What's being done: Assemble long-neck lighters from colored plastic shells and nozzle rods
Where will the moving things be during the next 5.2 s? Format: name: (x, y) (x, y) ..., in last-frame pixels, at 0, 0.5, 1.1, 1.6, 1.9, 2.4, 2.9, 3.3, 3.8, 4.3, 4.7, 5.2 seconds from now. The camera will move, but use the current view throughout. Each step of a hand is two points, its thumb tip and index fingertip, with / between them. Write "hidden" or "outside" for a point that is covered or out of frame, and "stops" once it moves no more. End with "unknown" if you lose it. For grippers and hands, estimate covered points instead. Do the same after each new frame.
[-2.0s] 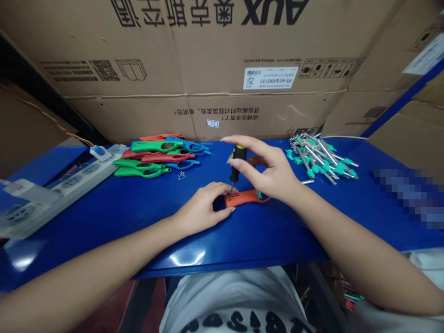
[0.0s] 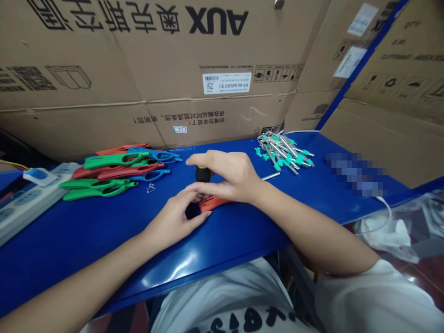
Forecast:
black and yellow screwdriver: (203, 176) (197, 177) (200, 174) (203, 177) (199, 177) (197, 181) (199, 179) (197, 179) (196, 177) (199, 176) (253, 137) hidden
orange long-neck lighter: (221, 200) (219, 201) (222, 199) (222, 200) (222, 200) (221, 201) (221, 200) (218, 201) (214, 202) (219, 200) (218, 198) (206, 172)
left hand: (207, 211)/(205, 203) (208, 211)/(206, 202) (209, 210)/(208, 203) (208, 210)/(207, 203) (207, 210)/(209, 202) (209, 210)/(209, 203) (209, 210)/(209, 202) (210, 210)/(209, 202) (210, 210)/(210, 202) (210, 211)/(211, 202) (198, 216)/(205, 197) (188, 176)/(197, 171)
right hand: (187, 185)/(178, 162) (193, 171)/(175, 153) (191, 174)/(181, 154) (190, 178)/(181, 161) (193, 169)/(175, 157) (189, 175)/(172, 162) (188, 174)/(174, 164) (191, 171)/(172, 164) (190, 175)/(176, 161) (190, 174)/(182, 161) (240, 144)/(240, 140) (261, 163)/(256, 156)

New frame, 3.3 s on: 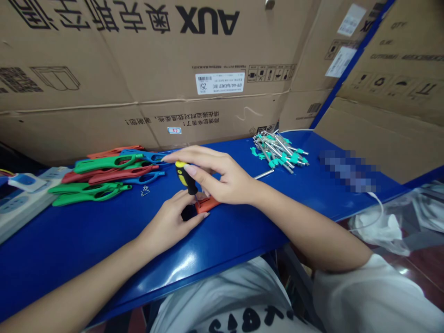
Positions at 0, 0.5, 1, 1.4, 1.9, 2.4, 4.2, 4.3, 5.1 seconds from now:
black and yellow screwdriver: (189, 181) (189, 179) (192, 178) (246, 138) hidden hidden (303, 147) stops
orange long-neck lighter: (214, 202) (209, 204) (214, 202) (213, 199) (203, 172) (206, 146) (199, 145) stops
green lighter shell half: (108, 163) (108, 163) (108, 163) (108, 163) (108, 163) (108, 163) (126, 151) (163, 164) (200, 203)
green lighter shell half: (108, 166) (108, 166) (108, 166) (108, 166) (108, 166) (108, 166) (125, 153) (162, 166) (197, 206)
left hand: (206, 212)/(205, 203) (206, 211)/(205, 204) (206, 212)/(206, 203) (194, 218)/(200, 199) (183, 178)/(192, 172) (194, 152)/(195, 151) (140, 160)/(138, 164) (164, 174)/(163, 176) (188, 211)/(194, 199)
right hand: (184, 173)/(164, 166) (183, 177)/(168, 163) (183, 176)/(174, 163) (235, 144)/(234, 140) (257, 163)/(252, 155) (256, 161)/(253, 155) (245, 140)/(238, 134) (223, 162)/(213, 147) (216, 213)/(217, 209)

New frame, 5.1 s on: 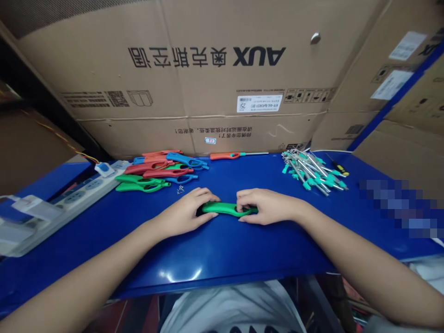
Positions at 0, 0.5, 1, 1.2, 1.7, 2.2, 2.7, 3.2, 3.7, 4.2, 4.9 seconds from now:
green lighter shell half: (228, 208) (228, 205) (232, 192) (238, 219) (236, 225) (236, 212) (230, 209) stops
green lighter shell half: (228, 211) (228, 209) (230, 204) (227, 200) (227, 191) stops
metal nozzle rod with teal collar: hidden hidden hidden hidden hidden hidden (288, 150) (243, 192) (241, 198) (238, 204) (252, 188)
left hand: (216, 213)/(222, 204) (222, 211)/(224, 203) (221, 211)/(220, 199) (223, 210)/(221, 195) (233, 244)/(234, 216) (223, 221)/(228, 212) (218, 216)/(225, 204) (232, 195)/(233, 191) (228, 206)/(233, 201) (231, 211)/(227, 209) (224, 199)/(227, 190)
right hand: (242, 221)/(243, 217) (243, 216)/(251, 211) (246, 186)/(251, 191) (245, 203)/(254, 207) (286, 164)/(281, 153) (305, 169)/(305, 167) (287, 154)/(287, 152) (242, 197)/(239, 193) (242, 202)/(236, 200) (241, 205)/(233, 203) (251, 191)/(241, 189)

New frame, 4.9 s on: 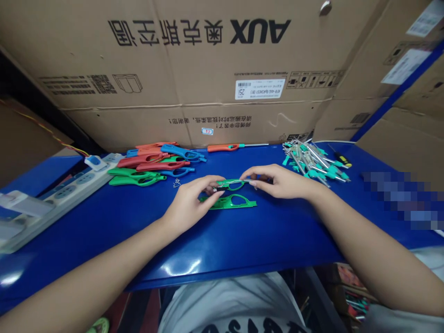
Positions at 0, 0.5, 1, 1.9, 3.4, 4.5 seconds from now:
metal nozzle rod with teal collar: (251, 180) (261, 197) (263, 202) (256, 201) stops
left hand: (222, 192)/(225, 183) (224, 195)/(230, 191) (226, 200)/(232, 198) (224, 201)/(231, 201) (217, 212)/(227, 196) (219, 216)/(233, 212)
right hand: (250, 184)/(240, 182) (255, 201)/(254, 198) (258, 206)/(262, 205) (246, 206)/(245, 202) (244, 208)/(252, 208) (250, 212)/(249, 205)

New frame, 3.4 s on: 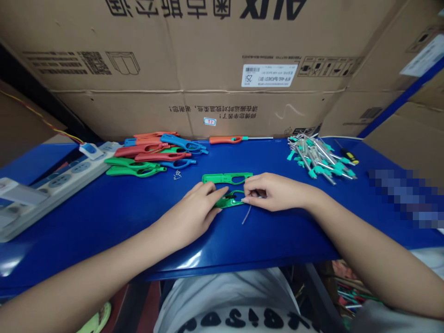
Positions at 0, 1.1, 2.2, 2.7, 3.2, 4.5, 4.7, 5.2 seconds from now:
metal nozzle rod with teal collar: (258, 195) (259, 196) (264, 191) (265, 191) (274, 192) stops
left hand: (219, 206)/(229, 190) (221, 210)/(235, 207) (226, 206)/(234, 197) (226, 207)/(238, 198) (221, 204)/(235, 195) (225, 204)/(235, 192) stops
right hand: (247, 203)/(255, 203) (252, 208)/(252, 200) (241, 204)/(245, 197) (241, 208)/(244, 200) (298, 147)/(298, 144) (294, 154)/(288, 152) (292, 157)/(287, 156) (285, 155)/(286, 156)

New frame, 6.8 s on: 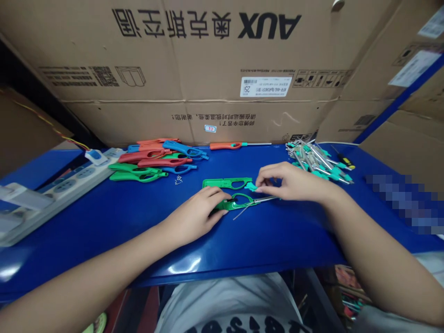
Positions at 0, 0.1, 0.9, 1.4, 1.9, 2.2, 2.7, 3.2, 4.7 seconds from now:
green lighter shell half: (232, 203) (230, 204) (224, 207) (223, 207) (225, 207) (228, 206) (229, 206) (232, 204) (234, 201)
small teal trigger piece: (251, 187) (244, 197) (234, 202) (233, 203) (233, 202) (234, 202) (233, 203) (235, 202) (237, 200)
small igniter part: hidden hidden hidden hidden hidden hidden hidden (290, 145) (266, 152)
right hand: (257, 191)/(259, 193) (252, 199)/(253, 201) (242, 202)/(245, 205) (242, 202)/(243, 208) (239, 206)/(243, 210) (237, 205)/(243, 207) (238, 205)/(242, 206) (288, 149)/(290, 153) (265, 160)/(270, 157)

